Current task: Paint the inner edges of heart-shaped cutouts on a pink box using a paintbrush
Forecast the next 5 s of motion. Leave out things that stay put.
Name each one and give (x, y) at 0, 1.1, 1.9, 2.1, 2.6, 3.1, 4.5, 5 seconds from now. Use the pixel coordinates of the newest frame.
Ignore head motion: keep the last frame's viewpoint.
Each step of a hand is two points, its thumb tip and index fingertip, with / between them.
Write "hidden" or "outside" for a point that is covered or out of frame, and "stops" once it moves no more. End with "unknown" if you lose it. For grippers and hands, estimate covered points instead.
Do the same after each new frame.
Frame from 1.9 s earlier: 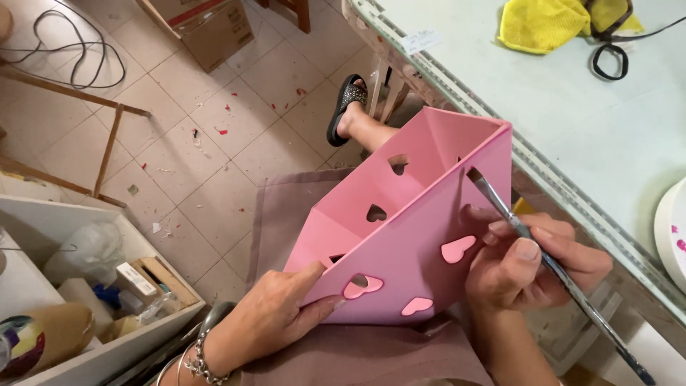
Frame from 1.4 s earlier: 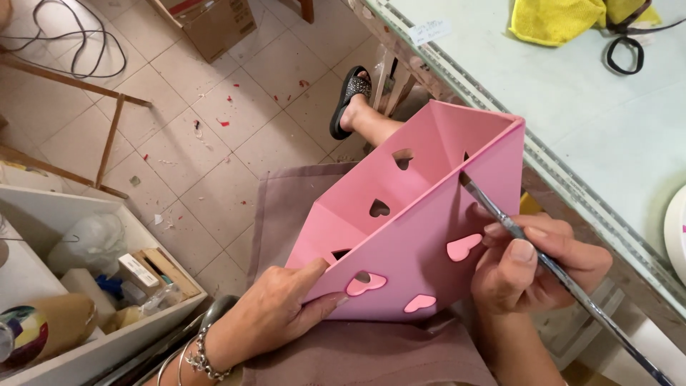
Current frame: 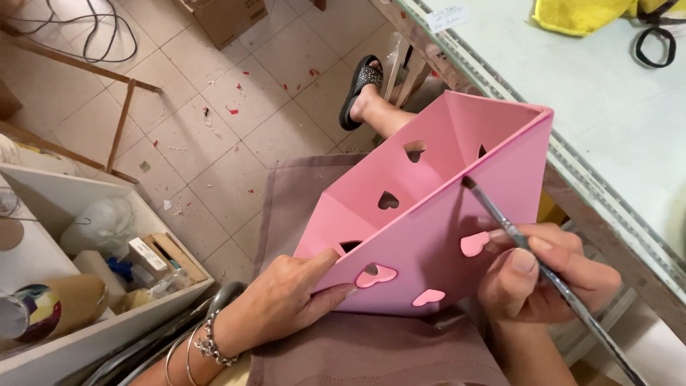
dark-handled paintbrush: (555, 281) (465, 306) (473, 298) (461, 306) (470, 301) (467, 305) (507, 289) (499, 291)
left hand: (350, 291)/(348, 259) (347, 290)/(340, 265) (347, 290)/(338, 269) (347, 290)/(338, 268) (348, 290)/(338, 269) (348, 290)/(339, 269) (347, 293)/(341, 264) (350, 293)/(337, 268)
right hand: (524, 258)/(546, 251) (448, 292)/(459, 283) (455, 288)/(475, 284) (446, 292)/(459, 284) (452, 290)/(464, 282) (448, 295)/(462, 286) (489, 273)/(503, 264) (479, 275)/(498, 267)

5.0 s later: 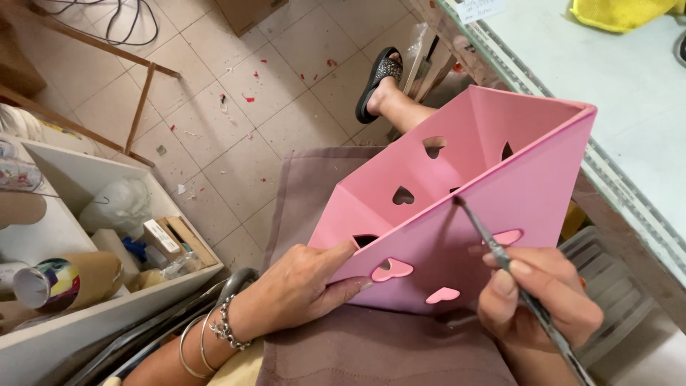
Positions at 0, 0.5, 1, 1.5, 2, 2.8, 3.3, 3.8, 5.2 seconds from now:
pink box with heart cutouts: (450, 204) (449, 202) (448, 203) (457, 206) (451, 208) (447, 206) (448, 205) (448, 205) (424, 242)
dark-handled paintbrush: (522, 292) (472, 306) (455, 309) (566, 311) (655, 311) (685, 254) (671, 261) (659, 271) (594, 257)
left hand: (365, 285)/(353, 259) (363, 285)/(351, 261) (363, 285)/(355, 261) (363, 283)/(364, 254) (363, 283)/(337, 272) (361, 283)/(344, 269) (363, 285)/(345, 268) (364, 285)/(339, 272) (317, 315)/(316, 285)
right hand: (502, 275)/(522, 268) (463, 288)/(477, 298) (449, 303)/(452, 310) (522, 282)/(534, 272) (611, 272)/(639, 264) (649, 212)/(662, 202) (632, 221)/(653, 218) (610, 233)/(634, 227) (577, 225)/(571, 199)

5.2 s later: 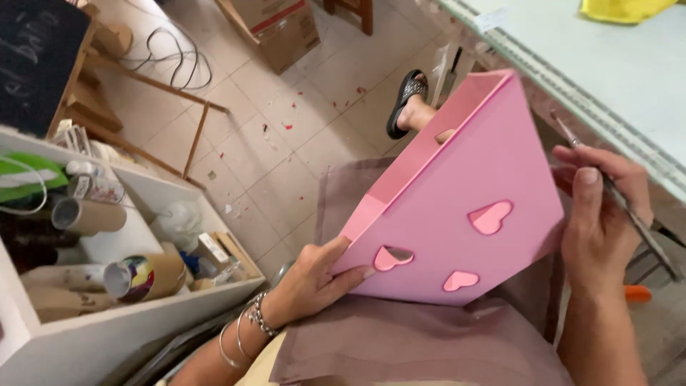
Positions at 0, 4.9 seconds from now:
dark-handled paintbrush: (615, 195) outside
right hand: (595, 167)/(589, 150) outside

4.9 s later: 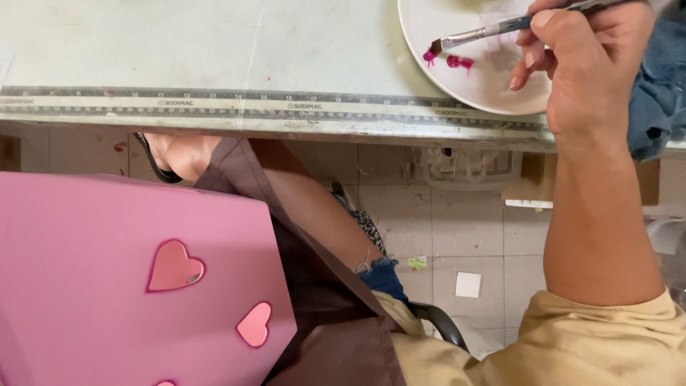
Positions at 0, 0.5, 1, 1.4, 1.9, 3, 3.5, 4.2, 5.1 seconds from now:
pink box with heart cutouts: hidden hidden (123, 341) (80, 379) (60, 374) (53, 378) (52, 377) (53, 375) (50, 381)
dark-handled paintbrush: (541, 18) (555, 14) (402, 170) (194, 382) outside outside outside outside outside
right hand: (543, 18)/(535, 32) (562, 11)/(562, 26) (433, 199)/(422, 199) outside/(162, 359) outside outside outside outside outside

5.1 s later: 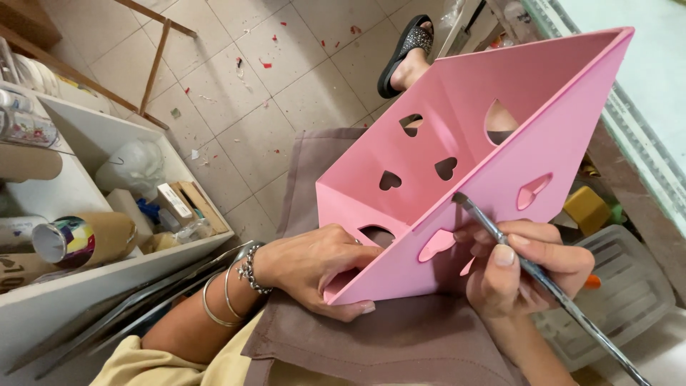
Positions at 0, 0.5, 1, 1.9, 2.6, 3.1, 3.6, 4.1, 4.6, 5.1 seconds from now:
dark-handled paintbrush: (552, 289) (541, 290) (519, 303) (514, 304) (481, 317) (460, 322) (479, 312) (461, 325) (465, 326) (500, 305)
right hand: (507, 250)/(526, 249) (504, 253)/(521, 250) (478, 271)/(491, 266) (476, 276)/(487, 266) (447, 297)/(454, 288) (434, 307)/(446, 300) (449, 296)/(462, 287) (433, 308)/(442, 300) (436, 309)/(445, 298) (472, 283)/(497, 279)

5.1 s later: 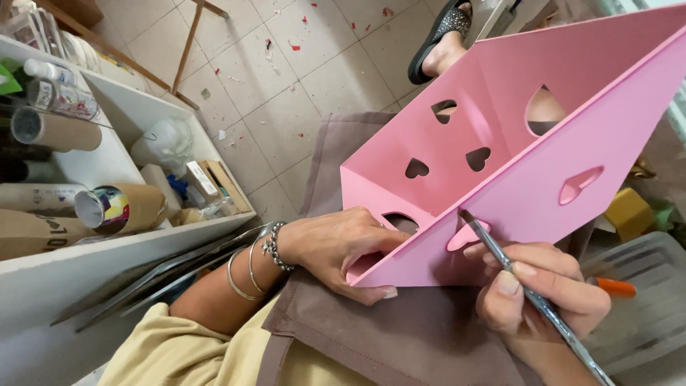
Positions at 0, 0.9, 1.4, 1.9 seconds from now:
pink box with heart cutouts: (499, 158) (479, 161) stops
dark-handled paintbrush: (537, 300) (464, 323) (457, 324) (455, 326)
right hand: (507, 275)/(535, 273) (440, 313)/(455, 308) (435, 314)/(448, 308) (434, 312)/(446, 307)

